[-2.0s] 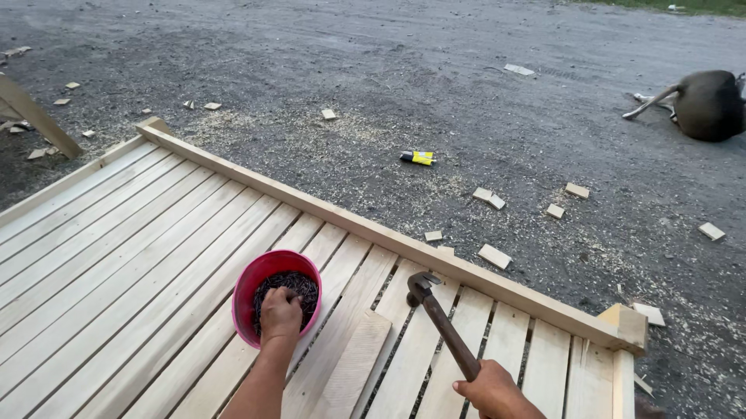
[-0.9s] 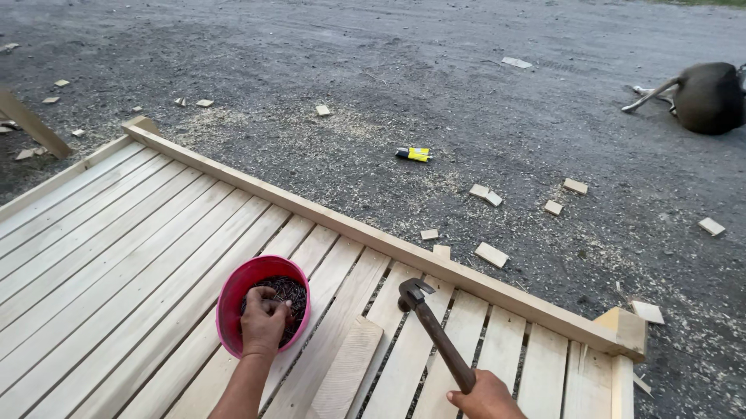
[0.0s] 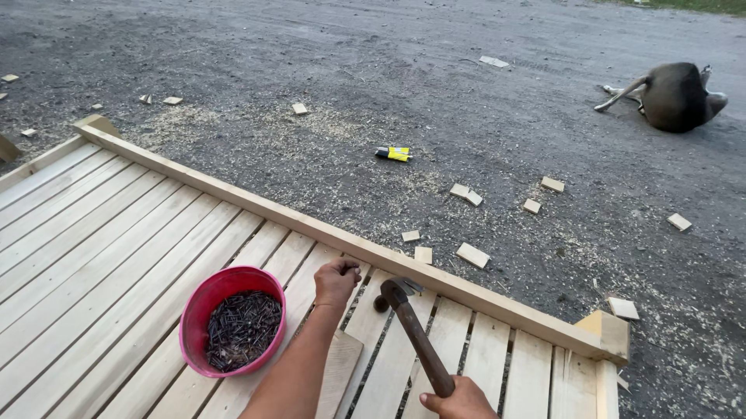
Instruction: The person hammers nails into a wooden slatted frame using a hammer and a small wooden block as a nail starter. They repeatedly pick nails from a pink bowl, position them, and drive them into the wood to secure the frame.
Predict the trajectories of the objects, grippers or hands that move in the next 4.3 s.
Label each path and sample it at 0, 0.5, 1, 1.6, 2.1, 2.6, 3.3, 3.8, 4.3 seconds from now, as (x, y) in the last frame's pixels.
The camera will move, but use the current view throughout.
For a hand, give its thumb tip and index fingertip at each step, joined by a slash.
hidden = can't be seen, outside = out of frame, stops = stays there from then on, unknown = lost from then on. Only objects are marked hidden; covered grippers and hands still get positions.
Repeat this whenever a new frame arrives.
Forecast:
claw hammer: (420, 341) (418, 347) (417, 347) (415, 344) (407, 317) (408, 313) (427, 333) stops
wooden wedge block: (336, 375) (336, 375) (336, 375) (336, 375) (336, 375) (336, 375) (336, 375) (331, 340) (347, 280)
small nail: (354, 268) (365, 271) (366, 271) (370, 272) (367, 273) (366, 273) hidden hidden hidden
left hand: (360, 265)/(362, 262) (368, 267)/(367, 261) (369, 270)/(369, 265) (370, 271)/(370, 267) (373, 276)/(371, 269) (370, 273)/(371, 267) (367, 340)/(336, 305) (358, 301)/(343, 281) (350, 304)/(364, 237)
right hand: (423, 396)/(440, 400) (427, 405)/(441, 402) (424, 403)/(437, 401) (420, 399)/(434, 390) (408, 361)/(424, 362) (409, 358)/(424, 358) (426, 384)/(445, 387) (428, 392)/(446, 391) (430, 391)/(447, 389)

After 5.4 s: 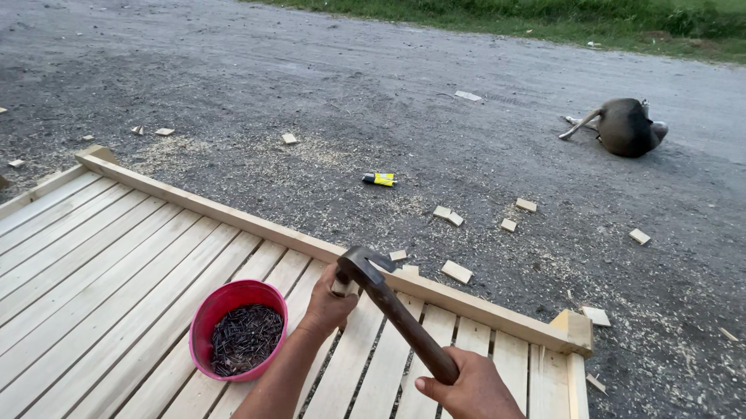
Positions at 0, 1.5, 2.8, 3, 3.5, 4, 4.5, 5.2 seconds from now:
claw hammer: (404, 324) (399, 287) (425, 351) (421, 345) (406, 320) (408, 322) (405, 324) (393, 327)
left hand: (355, 294)/(356, 266) (352, 298)/(351, 265) (358, 326)/(320, 304) stops
right hand: (418, 379)/(435, 382) (405, 344)/(434, 355) (437, 392)/(451, 386) (430, 384)/(443, 378) (411, 358)/(424, 354) (413, 360)/(427, 360) (408, 365)/(423, 365) (398, 365)/(414, 368)

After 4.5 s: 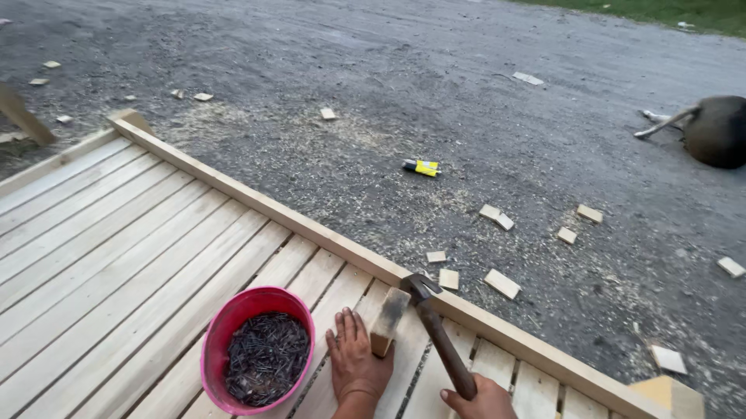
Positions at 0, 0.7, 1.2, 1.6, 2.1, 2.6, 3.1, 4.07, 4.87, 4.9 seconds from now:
claw hammer: (443, 342) (430, 345) (436, 338) (437, 342) (437, 336) (464, 372) (451, 381) (454, 388) stops
wooden wedge block: (389, 321) (389, 321) (389, 321) (389, 321) (389, 321) (389, 321) (364, 337) (358, 371) outside outside
left hand: (391, 345)/(352, 313) (388, 343)/(349, 312) (390, 343)/(351, 312) (389, 341)/(350, 310) (391, 343)/(350, 311) (393, 337)/(355, 306) (384, 331)/(370, 313) (353, 303)/(335, 287) (280, 338)/(269, 313) (279, 338)/(271, 313)
right hand: (443, 391)/(460, 393) (432, 392)/(451, 397) (434, 385)/(450, 391) (433, 387)/(450, 391) (436, 384)/(453, 387) outside outside outside stops

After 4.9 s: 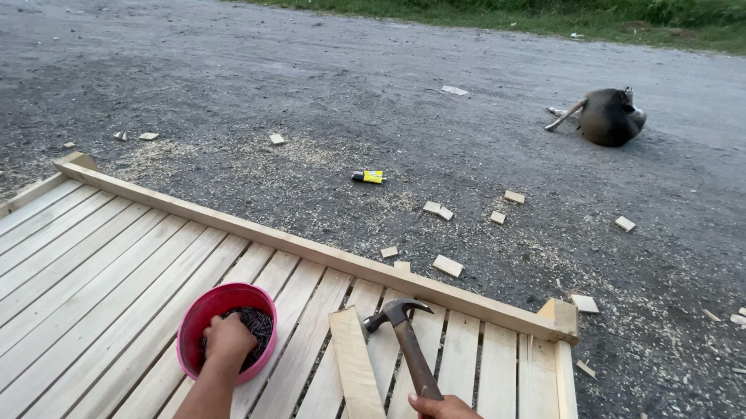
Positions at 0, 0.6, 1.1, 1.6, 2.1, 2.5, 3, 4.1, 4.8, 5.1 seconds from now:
claw hammer: (413, 355) (413, 363) (495, 364) (514, 371) (545, 386) (579, 396) (580, 416) (574, 404) (572, 398) (574, 395)
small nail: hidden hidden hidden hidden (381, 297) (476, 336) (506, 341) stops
left hand: (249, 339)/(239, 319) (263, 322)/(265, 317) (250, 330)/(255, 315) (242, 319)/(240, 311) (385, 293)/(387, 285) (480, 335)/(483, 333) (507, 342)/(506, 337) stops
right hand: (408, 392)/(421, 414) (403, 390)/(417, 410) (498, 411)/(517, 411) (530, 417)/(546, 407) outside outside outside outside outside outside

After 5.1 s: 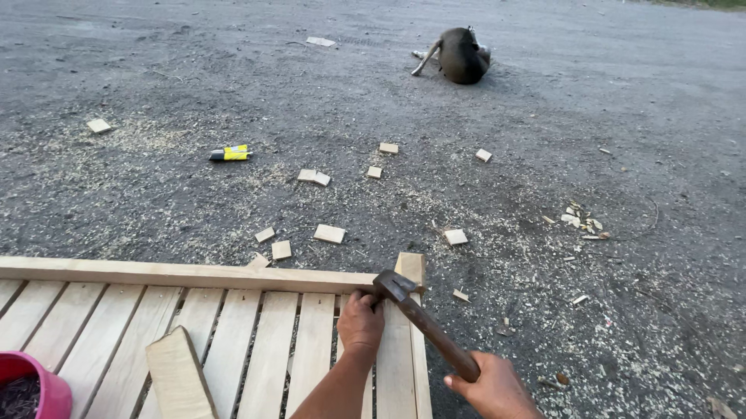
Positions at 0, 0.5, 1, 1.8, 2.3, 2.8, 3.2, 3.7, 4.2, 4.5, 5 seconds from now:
left hand: (381, 303)/(378, 301) (378, 308)/(376, 300) (380, 304)/(383, 299) (378, 300)/(378, 297) (379, 304)/(378, 298) (376, 304)/(378, 299) (376, 304)/(376, 301) (367, 305)/(366, 296) (379, 298)/(380, 295) (378, 302)/(378, 297) (226, 344)/(195, 318)

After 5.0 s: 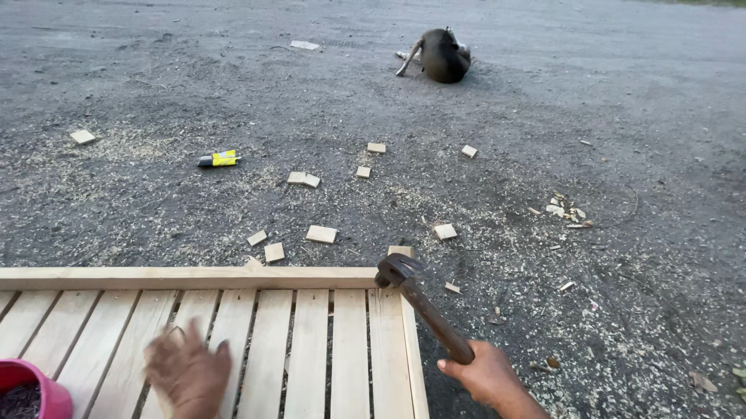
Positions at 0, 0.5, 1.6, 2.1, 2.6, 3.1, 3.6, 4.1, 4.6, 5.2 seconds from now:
claw hammer: (432, 317) (435, 313) (446, 307) (423, 274) (425, 285) (423, 293) (424, 282) (428, 281) (433, 290) (428, 320)
wooden wedge block: (167, 402) (236, 351) (324, 280) (338, 279) (356, 305) (357, 292) (361, 290) (365, 289) (371, 292) (368, 297)
left hand: (223, 345)/(191, 321) (267, 319)/(218, 291) (343, 285)/(323, 229) (358, 287)/(346, 243) (375, 311)/(361, 253) (374, 291)/(359, 248) (374, 293)/(365, 247) (380, 299)/(370, 254) (382, 304)/(373, 257) (384, 248)/(363, 218)
right hand: (441, 363)/(457, 369) (445, 362)/(462, 364) (451, 360)/(469, 369) (430, 337)/(449, 334) (432, 353)/(459, 352) (434, 357)/(454, 351) (436, 347)/(456, 344) (443, 348)/(468, 348) (449, 365)/(471, 363) (445, 376)/(457, 367)

